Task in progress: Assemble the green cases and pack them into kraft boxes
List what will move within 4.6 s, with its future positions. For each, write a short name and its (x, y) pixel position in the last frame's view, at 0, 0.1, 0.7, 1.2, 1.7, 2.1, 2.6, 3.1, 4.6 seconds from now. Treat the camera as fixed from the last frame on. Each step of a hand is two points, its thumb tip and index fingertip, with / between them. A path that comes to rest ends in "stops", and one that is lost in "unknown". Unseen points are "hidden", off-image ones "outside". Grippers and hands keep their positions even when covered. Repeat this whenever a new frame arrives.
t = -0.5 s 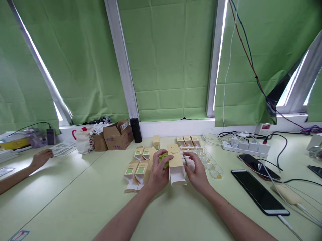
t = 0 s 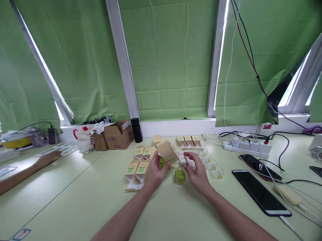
small kraft box with green label: (168, 153) (169, 151) (174, 158) (175, 158) stops
left hand: (171, 161)/(166, 151) (170, 159)/(167, 150) (171, 156)/(167, 151) (170, 156)/(168, 153) (175, 166)/(174, 155) (175, 164)/(175, 156) (174, 164)/(175, 157) (175, 165)/(175, 158) (177, 167)/(174, 155)

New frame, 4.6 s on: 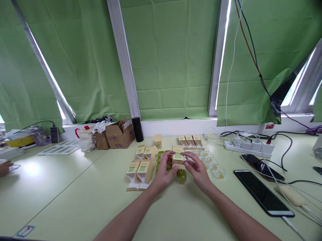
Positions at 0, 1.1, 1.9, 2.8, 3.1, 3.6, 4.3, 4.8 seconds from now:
small kraft box with green label: (178, 157) (177, 157) (177, 156) (177, 156) (177, 156) (177, 156) (177, 151) (170, 153)
left hand: (178, 166)/(175, 154) (176, 164)/(173, 156) (178, 166)/(174, 156) (177, 164)/(173, 157) (177, 164)/(174, 157) (176, 163)/(173, 158) (176, 164)/(172, 151) (175, 159)/(169, 153)
right hand: (185, 162)/(182, 155) (184, 166)/(181, 157) (182, 166)/(181, 156) (182, 165)/(181, 157) (183, 164)/(180, 158) (182, 164)/(180, 158) (181, 168)/(178, 157) (182, 172)/(176, 159)

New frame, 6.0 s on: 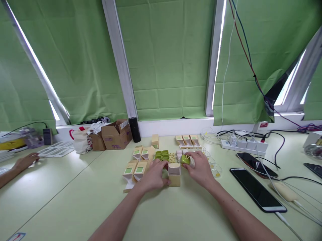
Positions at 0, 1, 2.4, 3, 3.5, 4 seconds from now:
assembled green and clear case: (186, 161) (189, 155) (182, 160) (181, 162) (177, 168) (175, 173)
left hand: (169, 184)/(169, 170) (169, 165)/(174, 162) (172, 167)/(173, 162) (165, 176)/(172, 159) stops
right hand: (186, 164)/(185, 156) (187, 155)/(191, 150) (182, 163)/(181, 155) (182, 165)/(180, 157) (179, 172)/(176, 164) (178, 172)/(176, 172)

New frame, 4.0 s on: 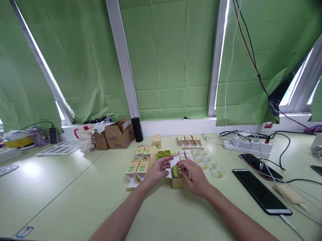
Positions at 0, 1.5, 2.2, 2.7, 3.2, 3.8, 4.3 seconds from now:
left hand: (168, 175)/(173, 159) (169, 175)/(175, 159) (169, 172)/(175, 160) (172, 172)/(174, 160) (177, 170)/(172, 162) stops
right hand: (180, 172)/(178, 171) (182, 166)/(179, 167) (187, 165)/(183, 159) (186, 164)/(184, 158) (185, 165)/(183, 159) (184, 167)/(182, 159) (181, 166)/(181, 160)

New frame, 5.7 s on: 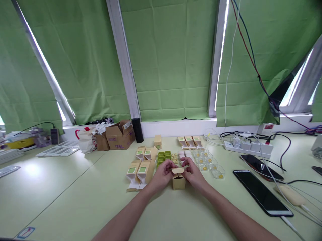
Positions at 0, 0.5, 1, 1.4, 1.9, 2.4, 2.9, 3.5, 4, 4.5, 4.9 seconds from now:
small kraft box with green label: (179, 180) (178, 181) (178, 180) (178, 180) (178, 180) (178, 180) (178, 176) (179, 175) (181, 174) (181, 165) (171, 139)
left hand: (180, 172)/(174, 169) (179, 171)/(175, 170) (177, 169)/(176, 168) (178, 171)/(176, 168) (178, 174)/(176, 168) (177, 176)/(177, 168) (174, 169)/(175, 165) (168, 165)/(170, 164) (180, 181)/(185, 164) (177, 169)/(185, 162) (168, 140)/(173, 133)
right hand: (179, 171)/(180, 162) (182, 170)/(181, 168) (182, 176)/(180, 175) (183, 176)/(181, 177) (183, 178)/(182, 179) (184, 180)/(184, 181) (187, 177)/(182, 172) (188, 173)/(186, 167) (188, 174)/(187, 164) (190, 172)/(186, 162) (192, 174)/(184, 165)

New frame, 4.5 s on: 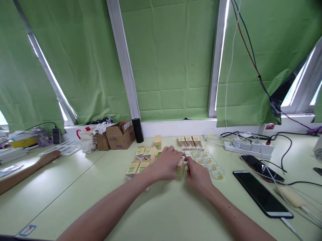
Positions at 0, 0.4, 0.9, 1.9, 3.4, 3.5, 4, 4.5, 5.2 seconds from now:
small kraft box with green label: (180, 166) (170, 139) (166, 143) (164, 140) stops
green case shell half: hidden (159, 174) (159, 174) (159, 174) (159, 174) (159, 174) (161, 174) (161, 174) (171, 178)
left hand: (176, 170)/(184, 163) (168, 140)/(173, 133) (171, 146)/(170, 142) (172, 152)/(170, 148) (177, 145)/(179, 140) (177, 148)/(179, 146) (160, 165)/(160, 168) (158, 178)/(157, 179) (170, 183)/(170, 184)
right hand: (189, 172)/(185, 163) (191, 175)/(184, 165) (189, 176)/(181, 167) (189, 177)/(180, 168) (185, 179)/(179, 173) (184, 179)/(179, 176) (182, 183)/(178, 182) (180, 184)/(177, 179) (181, 183)/(178, 178)

